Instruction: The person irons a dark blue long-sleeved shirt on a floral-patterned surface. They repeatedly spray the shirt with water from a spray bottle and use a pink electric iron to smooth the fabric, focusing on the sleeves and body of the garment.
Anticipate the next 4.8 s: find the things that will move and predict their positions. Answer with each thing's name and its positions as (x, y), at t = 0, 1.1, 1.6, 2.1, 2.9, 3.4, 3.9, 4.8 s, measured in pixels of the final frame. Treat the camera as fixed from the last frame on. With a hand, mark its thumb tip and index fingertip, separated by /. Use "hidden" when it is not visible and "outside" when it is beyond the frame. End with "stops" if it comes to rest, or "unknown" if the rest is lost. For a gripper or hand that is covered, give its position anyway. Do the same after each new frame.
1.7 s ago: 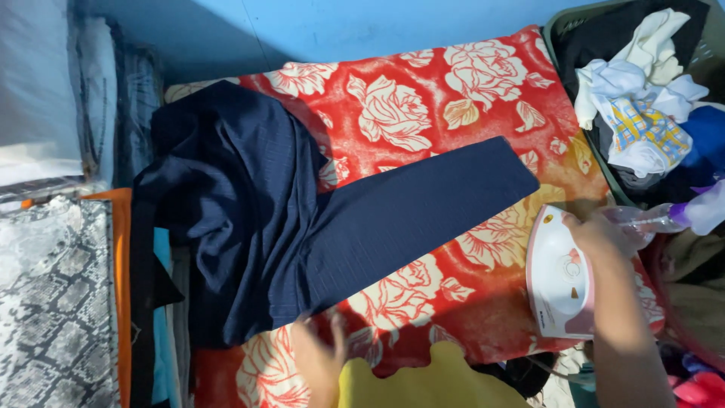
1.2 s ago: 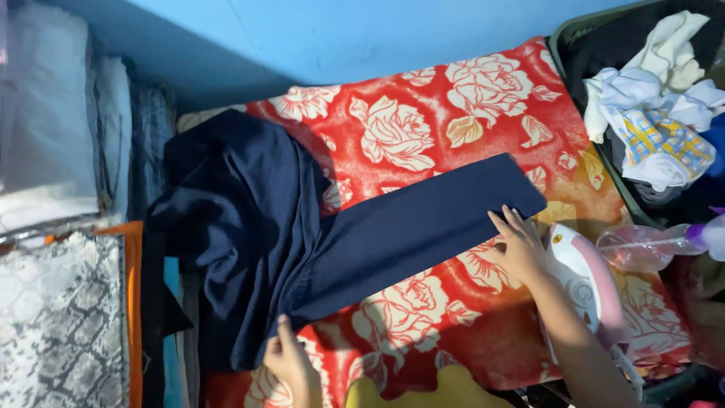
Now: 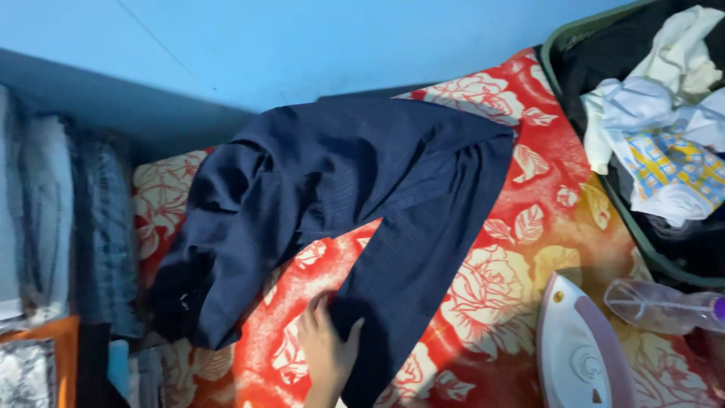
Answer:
dark blue long-sleeved shirt: (346, 198) (313, 174) (358, 161) (373, 212) (358, 231) (359, 242) (331, 276) (331, 276)
clear spray bottle with purple nozzle: (666, 307) (666, 307) (666, 307) (666, 307) (666, 307) (666, 307) (666, 307) outside
right hand: (423, 370)/(417, 348) (394, 154)/(411, 100) (359, 92)/(343, 82) (441, 187)/(421, 185) (359, 194)/(355, 191) (433, 227)/(439, 197) (586, 315)/(658, 338) (458, 351)/(451, 312)

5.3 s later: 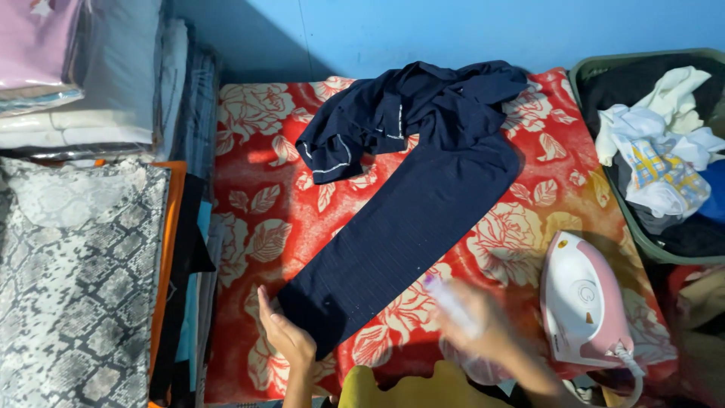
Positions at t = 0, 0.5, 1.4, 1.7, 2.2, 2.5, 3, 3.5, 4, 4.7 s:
pink and white electric iron: (583, 300) (583, 300) (520, 284) (350, 297) (346, 309) (373, 298) (358, 294) (367, 290) (381, 281) (404, 266)
clear spray bottle with purple nozzle: (467, 331) (657, 218) (576, 223) stops
left hand: (276, 314)/(262, 290) (294, 303)/(277, 284) (293, 311)/(275, 292) (268, 333)/(254, 316) (261, 331)/(253, 310) (295, 315)/(287, 287) (306, 314)/(285, 292) stops
right hand: (445, 320)/(438, 299) (677, 192)/outside (526, 281)/(532, 253) (351, 301)/(336, 273) (352, 316)/(314, 296) (366, 303)/(346, 275) (353, 293)/(337, 262) (362, 287)/(346, 256) (372, 277)/(359, 245) (398, 259)/(389, 228)

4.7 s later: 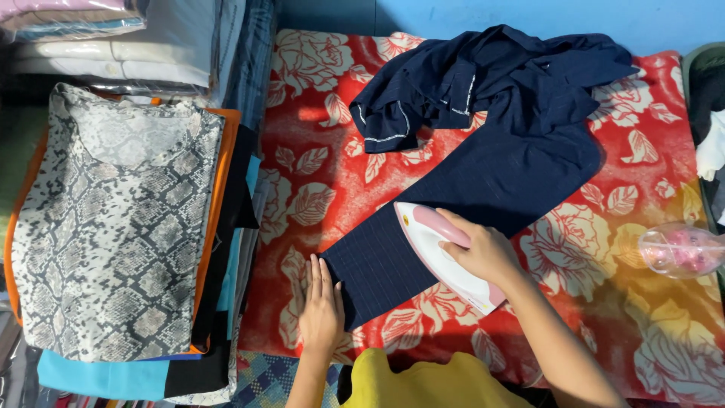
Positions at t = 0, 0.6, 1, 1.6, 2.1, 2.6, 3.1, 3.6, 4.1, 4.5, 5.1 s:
pink and white electric iron: (451, 255) (481, 241) (409, 254) (411, 254) (448, 234) (463, 228) (469, 224) (476, 221) (494, 213) (502, 204) (512, 190)
left hand: (340, 286)/(320, 262) (340, 286)/(320, 262) (346, 279)/(337, 249) (360, 276)/(337, 249) (361, 277)/(337, 250) unknown
right hand: (446, 247)/(441, 213) (478, 233)/(477, 197) (412, 251)/(405, 210) (410, 248)/(394, 209) (448, 224)/(439, 186) (468, 217)/(459, 177) (474, 214)/(467, 175) (482, 213)/(476, 172) (498, 202)/(491, 163) (509, 194)/(501, 155) (518, 180)/(516, 142)

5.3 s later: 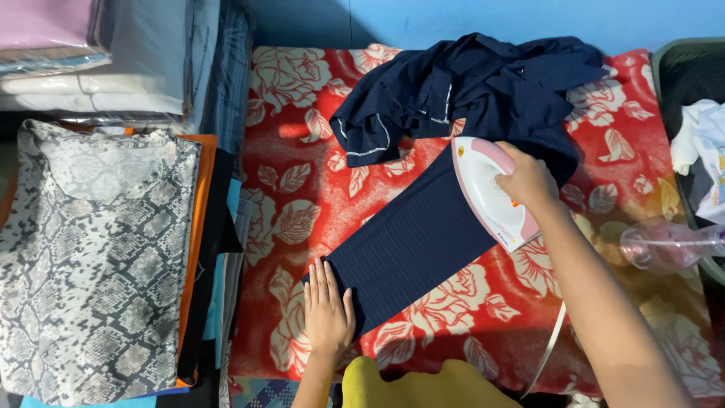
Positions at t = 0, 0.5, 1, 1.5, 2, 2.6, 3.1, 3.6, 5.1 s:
pink and white electric iron: (498, 193) (523, 209) (545, 225) (564, 235) (580, 246) (465, 275) (514, 254) (569, 238) (408, 274)
right hand: (505, 180)/(500, 143) (529, 198)/(525, 161) (552, 213)/(552, 176) (570, 224)/(572, 187) (586, 235)/(595, 201) (489, 273)/(466, 229) (522, 252)/(509, 210) (579, 230)/(583, 192) (414, 272)/(387, 240)

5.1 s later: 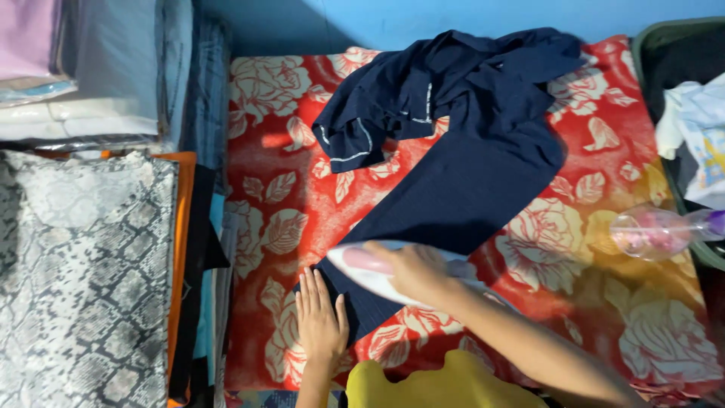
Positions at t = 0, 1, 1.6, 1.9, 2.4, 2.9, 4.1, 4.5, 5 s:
pink and white electric iron: (399, 272) (476, 207) (519, 212) (539, 222) (558, 242) (486, 249) (394, 284) (375, 292) (483, 235)
right hand: (404, 270)/(376, 240) (479, 197)/(471, 162) (526, 201)/(527, 168) (543, 211)/(549, 180) (562, 232)/(578, 221) (501, 253)/(495, 220) (396, 287)/(387, 267) (373, 296)/(370, 276) (494, 229)/(489, 214)

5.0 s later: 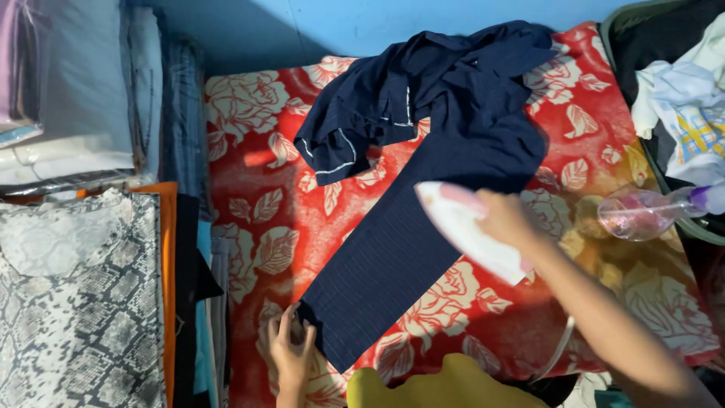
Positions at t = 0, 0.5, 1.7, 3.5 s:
dark blue long-sleeved shirt: (439, 156) (439, 156) (439, 156) (413, 197)
pink and white electric iron: (473, 230) (538, 219) (530, 240) (590, 238)
left hand: (309, 327)/(298, 305) (306, 325)/(295, 304) (370, 292)/(341, 263) (433, 166)/(425, 184)
right hand: (484, 222)/(477, 208) (544, 207)/(557, 194) (542, 231)/(540, 215) (504, 301)/(521, 265)

